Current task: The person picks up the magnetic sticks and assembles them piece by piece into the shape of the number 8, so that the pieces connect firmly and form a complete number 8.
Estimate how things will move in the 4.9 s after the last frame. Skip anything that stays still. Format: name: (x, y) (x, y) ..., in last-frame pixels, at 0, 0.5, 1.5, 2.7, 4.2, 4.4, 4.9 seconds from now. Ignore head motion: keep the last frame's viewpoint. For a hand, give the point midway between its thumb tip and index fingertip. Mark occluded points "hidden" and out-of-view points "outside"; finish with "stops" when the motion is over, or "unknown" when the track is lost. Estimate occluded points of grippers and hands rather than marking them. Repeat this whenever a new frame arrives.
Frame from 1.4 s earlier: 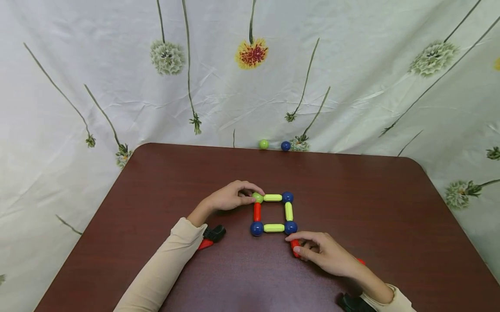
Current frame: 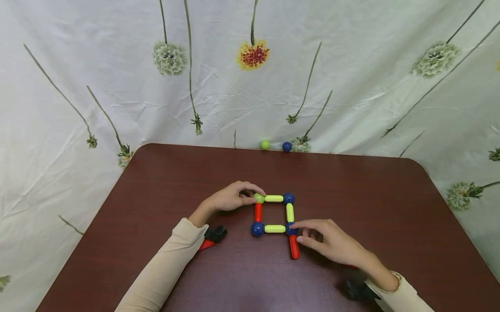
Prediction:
blue magnetic ball: (287, 146) (287, 146) (287, 146) (287, 147) (301, 179) (303, 186) (306, 210)
right hand: (283, 233) (289, 190) (280, 147) (276, 148) (287, 181) (289, 189) (291, 213)

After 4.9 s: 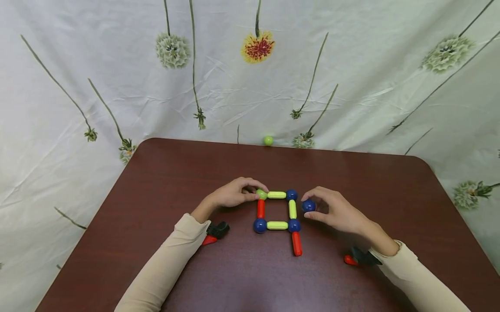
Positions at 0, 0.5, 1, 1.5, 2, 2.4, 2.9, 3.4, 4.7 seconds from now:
blue magnetic ball: (309, 206) (308, 228) (309, 245) (305, 262) (303, 263) (302, 264) (299, 264) stops
right hand: (294, 209) (293, 231) (296, 248) (292, 263) (289, 264) (288, 266) (287, 267) (286, 266) (281, 222)

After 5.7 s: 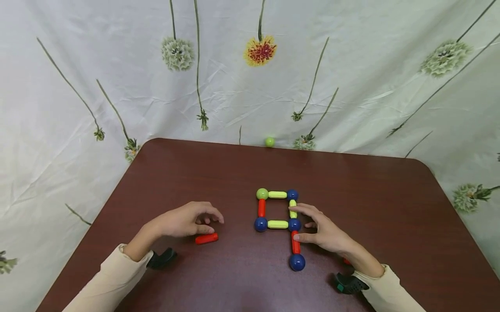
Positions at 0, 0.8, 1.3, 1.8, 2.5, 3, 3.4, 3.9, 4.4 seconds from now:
red magnetic stick: (206, 238) (208, 238) (215, 227) (226, 228) (250, 243) (258, 244) (259, 242) stops
left hand: (208, 227) (206, 239) (212, 227) (223, 230) (246, 241) (252, 242) stops

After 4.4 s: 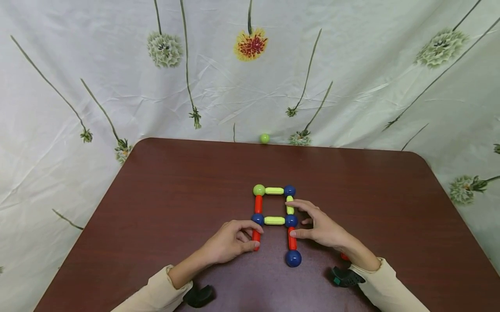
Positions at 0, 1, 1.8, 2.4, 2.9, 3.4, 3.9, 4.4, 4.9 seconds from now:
green magnetic ball: (264, 139) (264, 139) (264, 139) (264, 139) (264, 139) (264, 140) (261, 143) (256, 150) (248, 173)
left hand: (252, 240) (251, 239) (234, 171) (247, 137) (256, 138) (257, 140) (255, 143) (250, 151) (242, 173)

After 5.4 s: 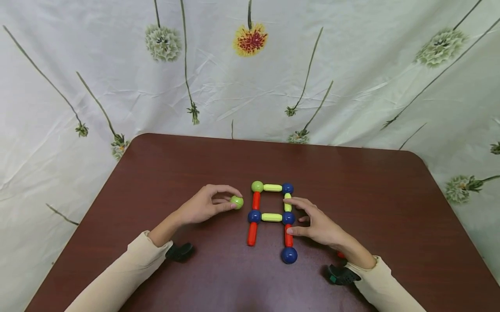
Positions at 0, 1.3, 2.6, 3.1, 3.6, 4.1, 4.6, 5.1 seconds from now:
green magnetic ball: (237, 202) (249, 250) (255, 248) stops
red magnetic stick: (341, 255) (341, 255) (341, 255) (341, 255) (341, 255) (341, 255) (348, 252) (310, 242)
left hand: (229, 203) (244, 252) (246, 225) (251, 219) stops
right hand: (274, 216) (278, 211) (277, 211) (278, 210) (296, 222) (323, 247) (328, 250) (292, 242)

